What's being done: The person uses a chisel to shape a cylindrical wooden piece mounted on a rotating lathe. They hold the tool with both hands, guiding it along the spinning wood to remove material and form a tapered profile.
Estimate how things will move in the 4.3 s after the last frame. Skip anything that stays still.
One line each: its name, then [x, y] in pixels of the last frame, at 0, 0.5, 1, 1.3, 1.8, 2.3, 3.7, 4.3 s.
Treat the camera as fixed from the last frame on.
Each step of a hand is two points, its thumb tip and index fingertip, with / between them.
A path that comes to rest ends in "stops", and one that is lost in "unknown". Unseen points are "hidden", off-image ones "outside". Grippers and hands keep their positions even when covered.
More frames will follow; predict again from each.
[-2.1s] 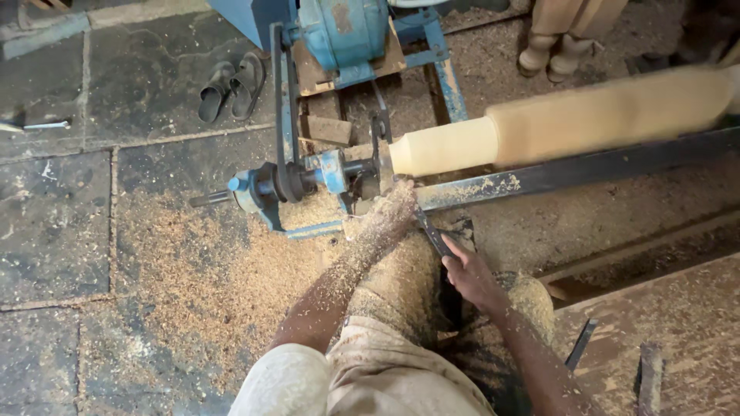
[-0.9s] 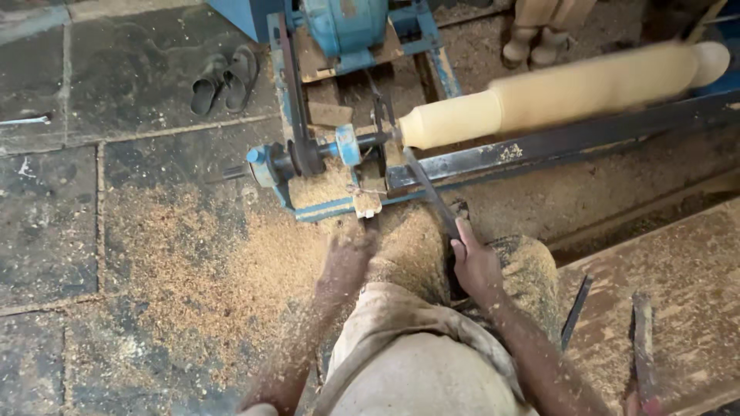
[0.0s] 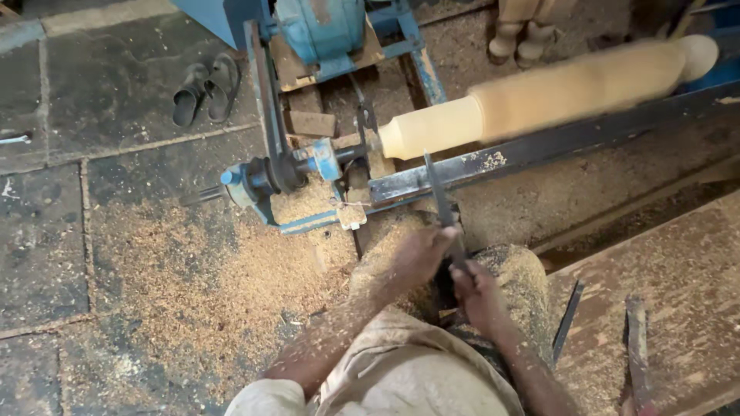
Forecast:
long dark metal chisel: [446, 220] [425, 218] [425, 213] [427, 211] [421, 216] [429, 213] stops
left hand: [446, 237]/[445, 240] [408, 195]/[423, 177] [410, 190]/[424, 174] [413, 190]/[424, 172] [403, 198]/[423, 178] [407, 193]/[423, 173] stops
right hand: [454, 271]/[452, 273] [434, 255]/[430, 250] [434, 250]/[436, 230] [435, 249]/[437, 227] [425, 252]/[431, 232] [437, 250]/[440, 225] [442, 246]/[443, 222] [442, 244]/[442, 221]

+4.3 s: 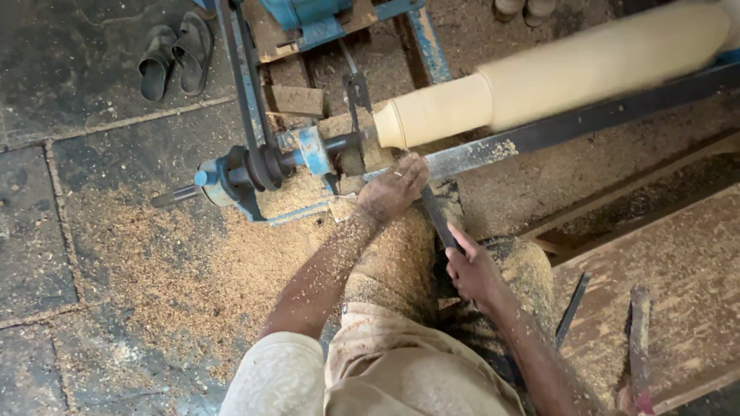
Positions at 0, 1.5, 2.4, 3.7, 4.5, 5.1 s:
right hand: [448, 255]/[447, 227] [447, 258]/[450, 230] [437, 266]/[442, 239] [445, 259]/[449, 228] [453, 260]/[454, 227] [458, 251]/[456, 222]

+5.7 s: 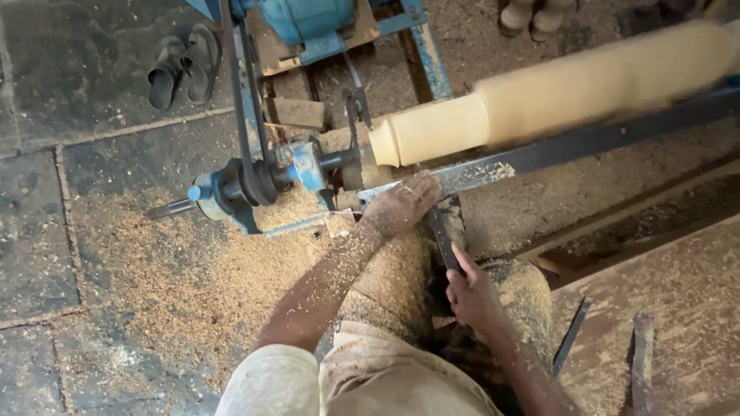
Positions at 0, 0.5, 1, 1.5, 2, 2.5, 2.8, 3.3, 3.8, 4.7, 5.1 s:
long dark metal chisel: [441, 232] [446, 225] [443, 227] [450, 232] [443, 229] [444, 225] [443, 227] [434, 262] [430, 304] [520, 264] [497, 227]
left hand: [414, 205]/[435, 186] [418, 203]/[436, 182] [417, 210]/[435, 186] [424, 210]/[431, 185] [419, 202]/[433, 181] [418, 201]/[431, 180] [417, 200]/[433, 180] [347, 287]/[336, 256] [455, 335]/[475, 301] [513, 262]/[517, 247] [443, 167]/[477, 159]
right hand: [447, 274]/[449, 244] [462, 262]/[460, 235] [456, 267]/[457, 242] [469, 261]/[465, 238] [455, 266]/[455, 242] [451, 260]/[452, 235] [452, 262]/[453, 238] [441, 289]/[443, 265] [488, 350]/[475, 308] [534, 312]/[534, 287] [505, 266]/[502, 248]

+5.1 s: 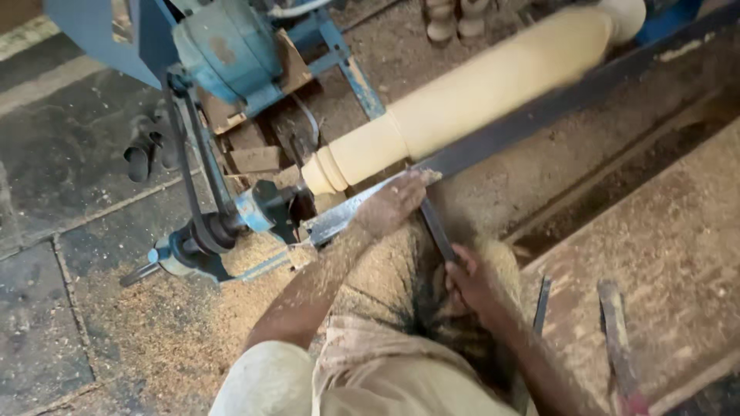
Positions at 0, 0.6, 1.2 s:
left hand: [372, 179]/[401, 165] [410, 222]/[420, 184] [407, 203]/[420, 179]

